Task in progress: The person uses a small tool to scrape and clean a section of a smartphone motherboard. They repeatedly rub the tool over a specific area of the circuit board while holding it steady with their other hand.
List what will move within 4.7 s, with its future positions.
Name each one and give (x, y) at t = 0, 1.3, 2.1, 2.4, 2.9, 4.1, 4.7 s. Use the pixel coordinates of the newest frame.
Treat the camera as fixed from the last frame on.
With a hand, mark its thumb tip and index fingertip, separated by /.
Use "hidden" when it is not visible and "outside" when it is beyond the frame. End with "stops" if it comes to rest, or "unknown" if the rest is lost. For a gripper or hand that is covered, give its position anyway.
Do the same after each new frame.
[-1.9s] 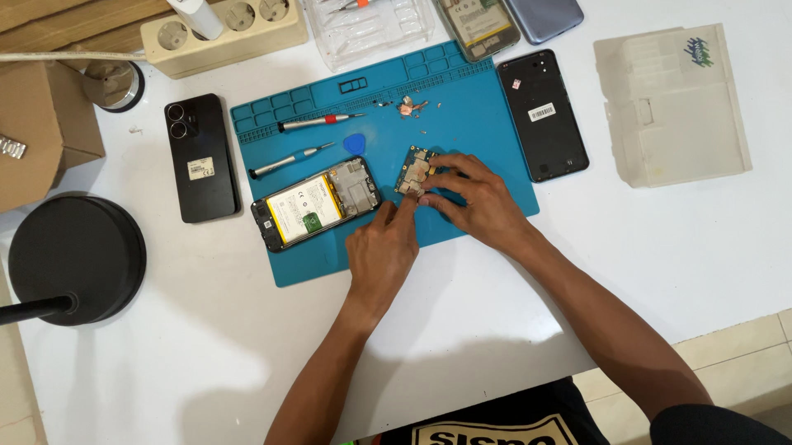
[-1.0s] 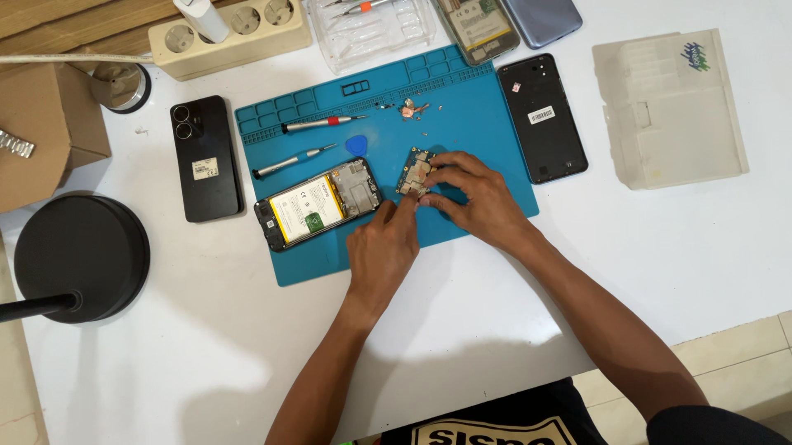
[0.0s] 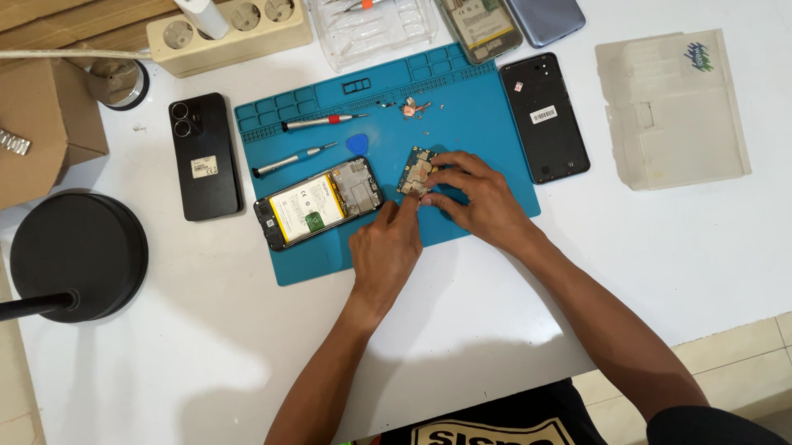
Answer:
right hand: (426, 204)/(429, 186) (430, 184)/(433, 178) (433, 193)/(428, 177) (429, 191)/(426, 178) (428, 198)/(438, 177) (439, 154)/(430, 146) (441, 196)/(431, 181)

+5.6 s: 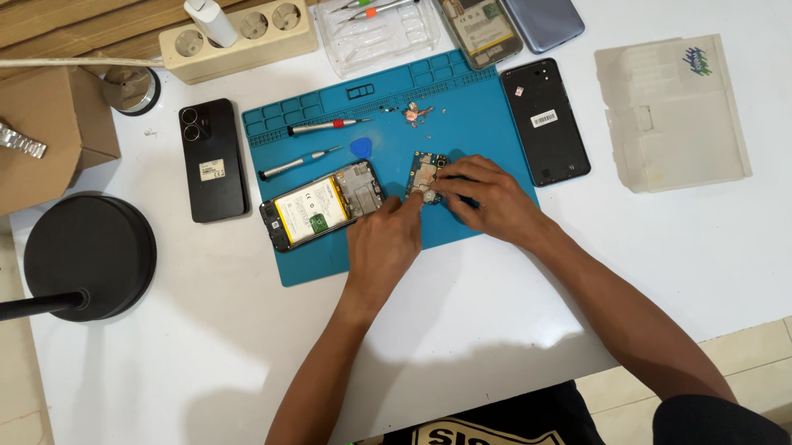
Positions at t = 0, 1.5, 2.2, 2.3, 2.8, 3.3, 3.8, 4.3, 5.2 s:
small metal scraping tool: hidden hidden (432, 199) (432, 197) (406, 186) (408, 187) (410, 188) (416, 192) hidden
left hand: (414, 210)/(417, 195) (416, 208)/(419, 194) (425, 212)/(428, 198) (429, 212)/(431, 197) (405, 198)/(403, 185) (404, 203)/(402, 187) (412, 202)/(407, 187) (414, 204)/(412, 194) (415, 206)/(417, 187)
right hand: (445, 199)/(435, 187) (443, 198)/(434, 186) (442, 200)/(444, 189) (444, 198)/(448, 191) (424, 116)/(426, 109) (440, 156)/(429, 128) (435, 212)/(423, 152) (434, 216)/(432, 148) (432, 216)/(433, 164)

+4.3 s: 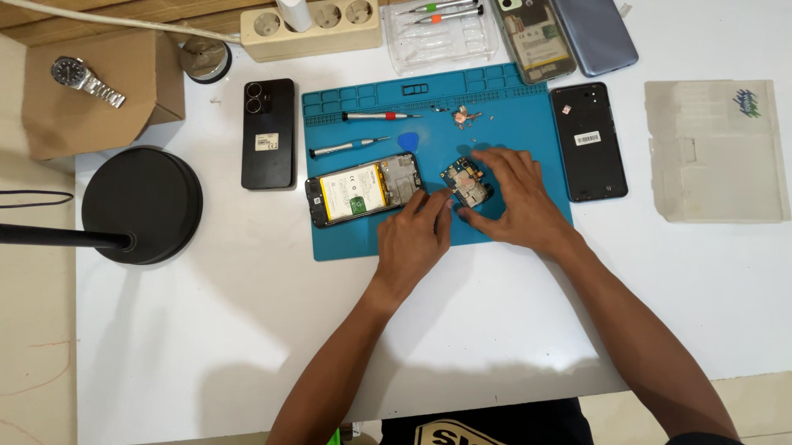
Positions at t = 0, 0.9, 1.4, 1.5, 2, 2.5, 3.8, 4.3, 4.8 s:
right hand: (464, 220)/(472, 153) (462, 219)/(470, 170) (461, 215)/(461, 186) stops

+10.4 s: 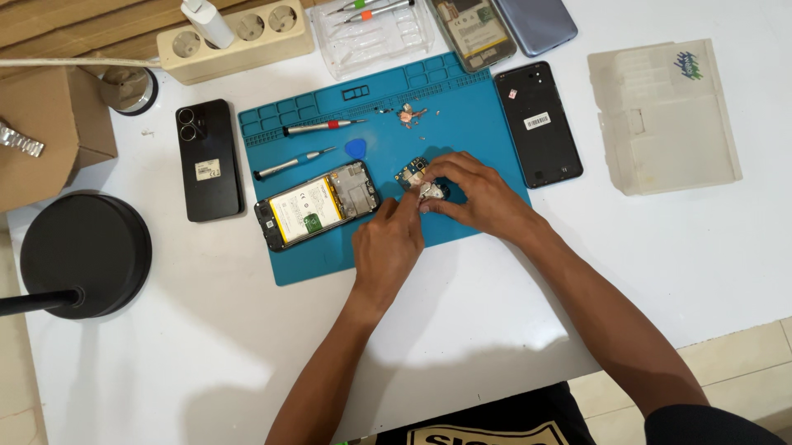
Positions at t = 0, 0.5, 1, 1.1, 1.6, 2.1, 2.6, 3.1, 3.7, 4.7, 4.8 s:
right hand: (426, 213)/(424, 181) (426, 212)/(423, 183) (426, 213)/(424, 185) (426, 213)/(424, 185) (423, 213)/(423, 180) (427, 193)/(427, 184) (436, 167)/(443, 157) (427, 197)/(420, 176) (424, 202)/(416, 178) stops

